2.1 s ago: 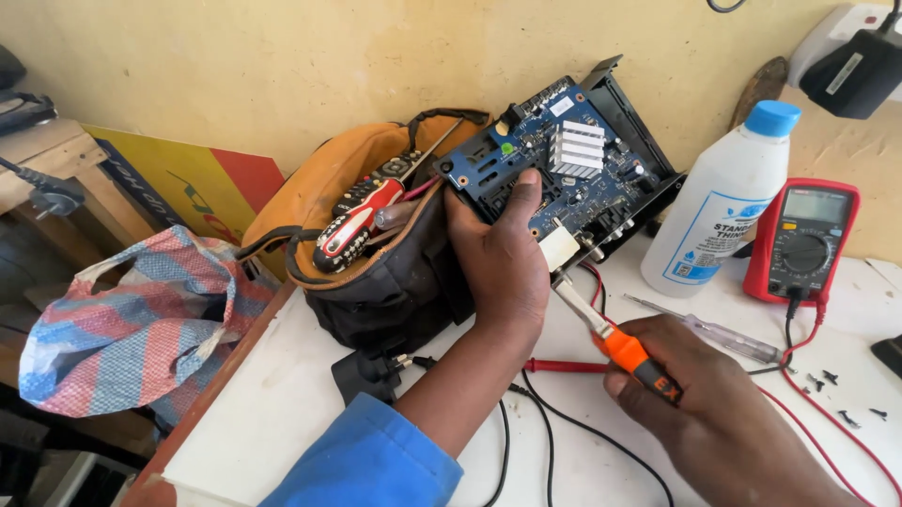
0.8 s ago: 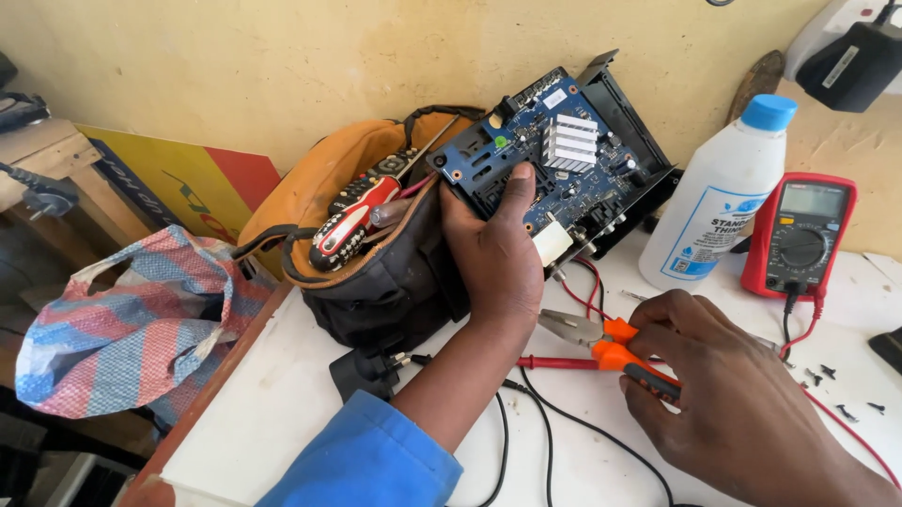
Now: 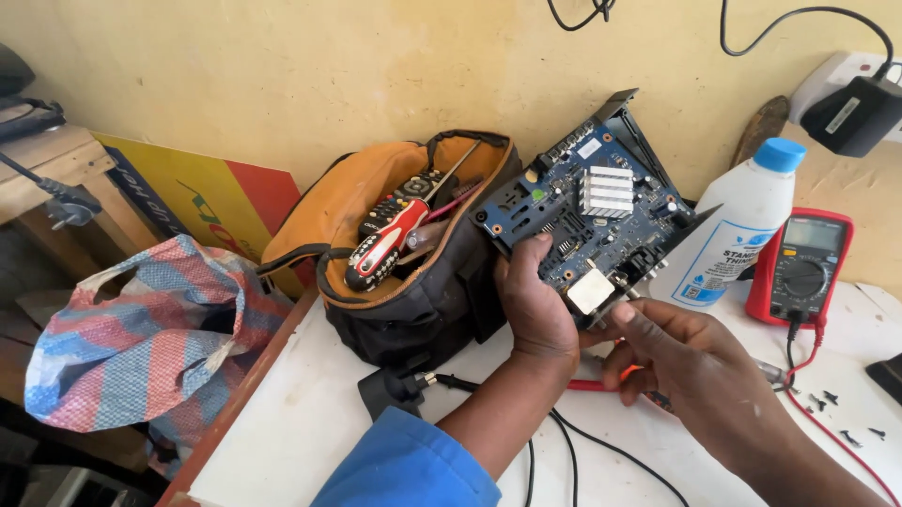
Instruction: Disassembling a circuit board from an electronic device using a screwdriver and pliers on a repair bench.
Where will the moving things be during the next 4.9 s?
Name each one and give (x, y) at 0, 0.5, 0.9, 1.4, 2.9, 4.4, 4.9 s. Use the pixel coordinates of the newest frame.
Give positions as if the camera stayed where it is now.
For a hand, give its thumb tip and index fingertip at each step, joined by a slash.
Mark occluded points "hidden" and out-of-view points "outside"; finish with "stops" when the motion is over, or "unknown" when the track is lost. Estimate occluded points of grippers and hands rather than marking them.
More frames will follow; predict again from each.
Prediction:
blue circuit board in black chassis: (588, 218) (614, 218) (608, 227) (603, 222) (614, 231) (596, 222) (602, 222)
left hand: (540, 243)/(547, 231) (598, 267)/(600, 256) (602, 280)/(606, 281) (600, 276)/(598, 251) (614, 285)/(608, 279) (597, 279)/(598, 261) (597, 279)/(595, 257)
right hand: (617, 313)/(591, 337) (668, 308)/(660, 308) (671, 305)/(668, 323) (672, 295)/(669, 317) (679, 301)/(653, 324) (673, 304)/(649, 316) (670, 310)/(656, 302)

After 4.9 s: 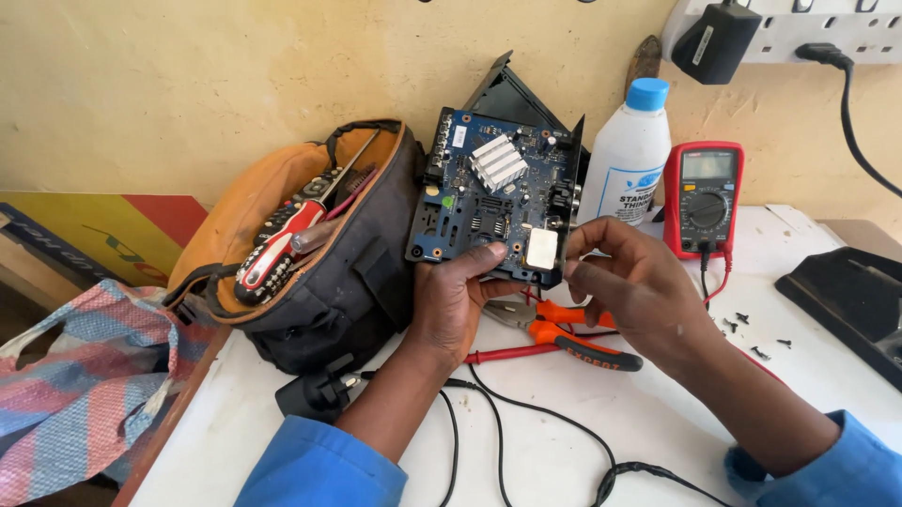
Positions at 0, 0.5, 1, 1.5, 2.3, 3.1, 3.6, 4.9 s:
right hand: (570, 269)/(559, 263) (564, 266)/(555, 287) (570, 259)/(550, 289) (568, 256)/(548, 275) (559, 269)/(556, 257) (553, 272)/(551, 268) (562, 255)/(554, 285) (561, 280)/(565, 249)

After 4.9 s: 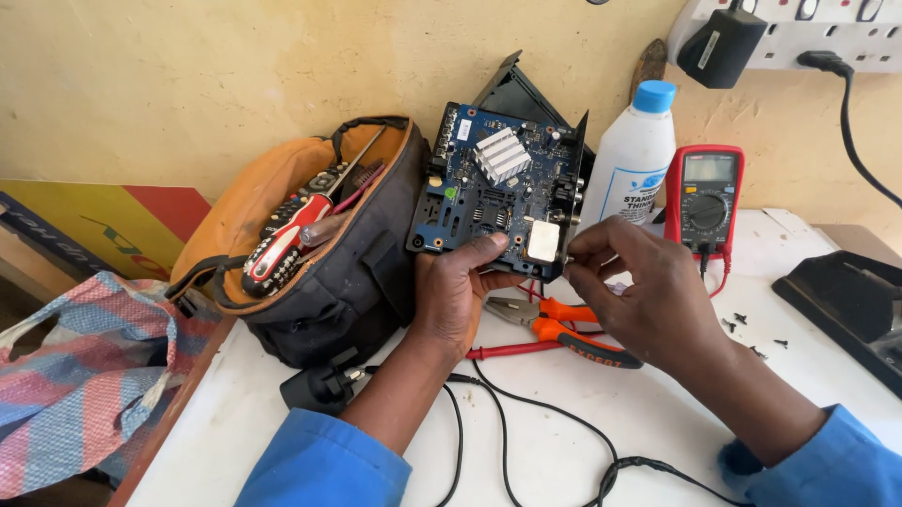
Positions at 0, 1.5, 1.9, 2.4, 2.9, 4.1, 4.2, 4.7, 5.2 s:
left hand: (505, 239)/(505, 233) (508, 242)/(505, 239) (507, 238)/(505, 235) (506, 243)/(503, 238) (506, 240)/(504, 237) (509, 241)/(506, 240) (509, 241)/(505, 242) (511, 241)/(506, 245) (518, 243)/(511, 251)
right hand: (569, 276)/(573, 247) (570, 266)/(563, 282) (567, 275)/(566, 271) (572, 274)/(570, 260) (568, 286)/(564, 270) (571, 274)/(559, 281) (571, 277)/(562, 273) (568, 277)/(555, 271) (579, 261)/(561, 271)

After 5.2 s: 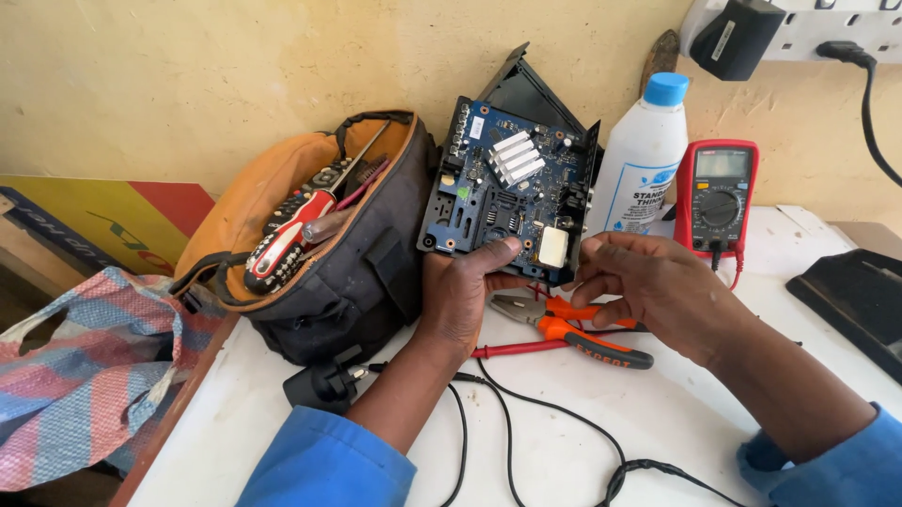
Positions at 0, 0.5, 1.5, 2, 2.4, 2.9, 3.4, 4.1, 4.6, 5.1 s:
blue circuit board in black chassis: (510, 189) (503, 189) (530, 166) (528, 171) (530, 172) (532, 173) (532, 173) (532, 173) (528, 178) (514, 176)
left hand: (522, 240)/(514, 248) (556, 252)/(540, 225) (586, 226)/(570, 208) (572, 238)/(557, 208) (569, 240)/(554, 225) (570, 241)/(555, 228) (571, 241)/(558, 222) (579, 243)/(561, 216) (586, 246)/(561, 220) (577, 234)/(556, 219)
right hand: (584, 258)/(566, 268) (570, 271)/(565, 263) (599, 245)/(594, 221) (597, 244)/(588, 247) (605, 233)/(599, 247) (603, 242)/(602, 239) (607, 228)/(597, 242) (606, 237)/(590, 240) (600, 243)/(582, 242) (583, 257)/(579, 234)

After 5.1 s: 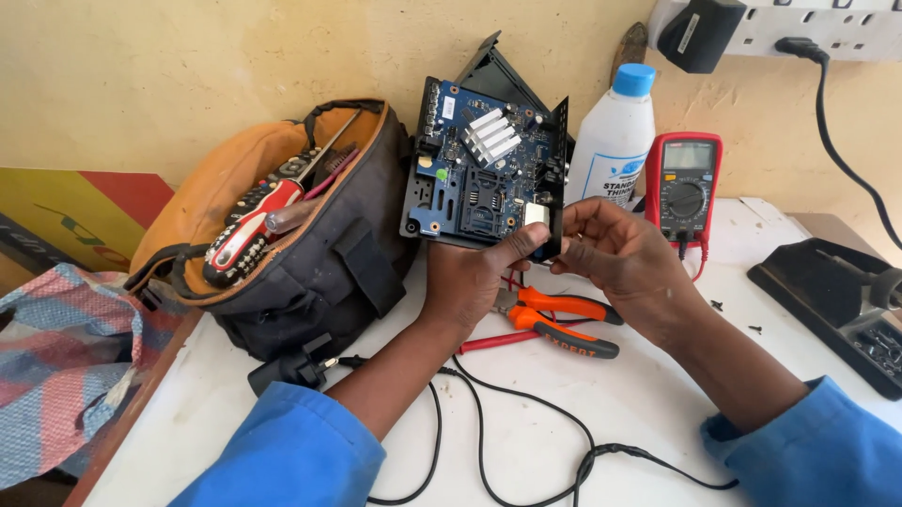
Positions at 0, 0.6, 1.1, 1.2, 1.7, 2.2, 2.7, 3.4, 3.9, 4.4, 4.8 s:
blue circuit board in black chassis: (486, 168) (487, 173) (491, 176) (494, 175) (500, 180) (499, 180) (492, 181) (495, 181) (494, 186) (486, 180) (493, 183)
left hand: (548, 225)/(528, 212) (551, 232)/(532, 214) (552, 233)/(537, 220) (551, 234)/(532, 218) (557, 240)/(535, 222) (556, 241)/(533, 223) (540, 239)/(521, 219) (542, 243)/(525, 222) (549, 242)/(533, 233) (544, 240)/(527, 225) (546, 246)/(532, 234)
right hand: (555, 249)/(551, 226) (567, 250)/(553, 233) (587, 245)/(570, 239) (592, 254)/(585, 255) (663, 269)/(664, 272) (653, 258)/(642, 268) (604, 231)/(593, 236) (575, 237)/(573, 225) (575, 232)/(561, 241) (577, 222)/(555, 258) (582, 227)/(562, 256)

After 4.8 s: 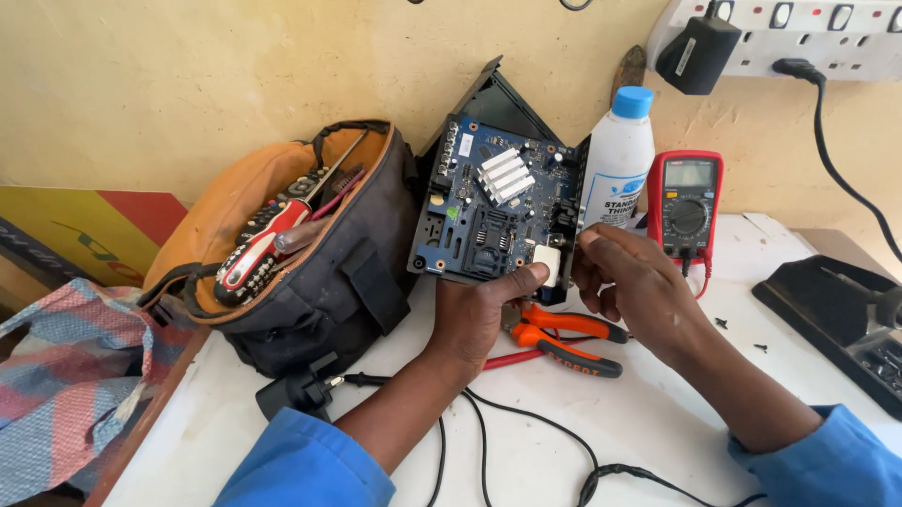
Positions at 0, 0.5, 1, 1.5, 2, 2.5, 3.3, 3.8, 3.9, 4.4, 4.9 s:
white thinner bottle with blue cap: (617, 170) (617, 170) (613, 180) (635, 173) (637, 162) stops
right hand: (587, 245)/(567, 273) (577, 259)/(563, 269) (584, 234)/(633, 203) (611, 223)/(661, 196) (627, 199)/(640, 202) (576, 254)/(566, 240) (579, 245)/(561, 254) (580, 245)/(559, 258) (578, 250)/(565, 252) (583, 245)/(563, 259) (583, 244)/(561, 256)

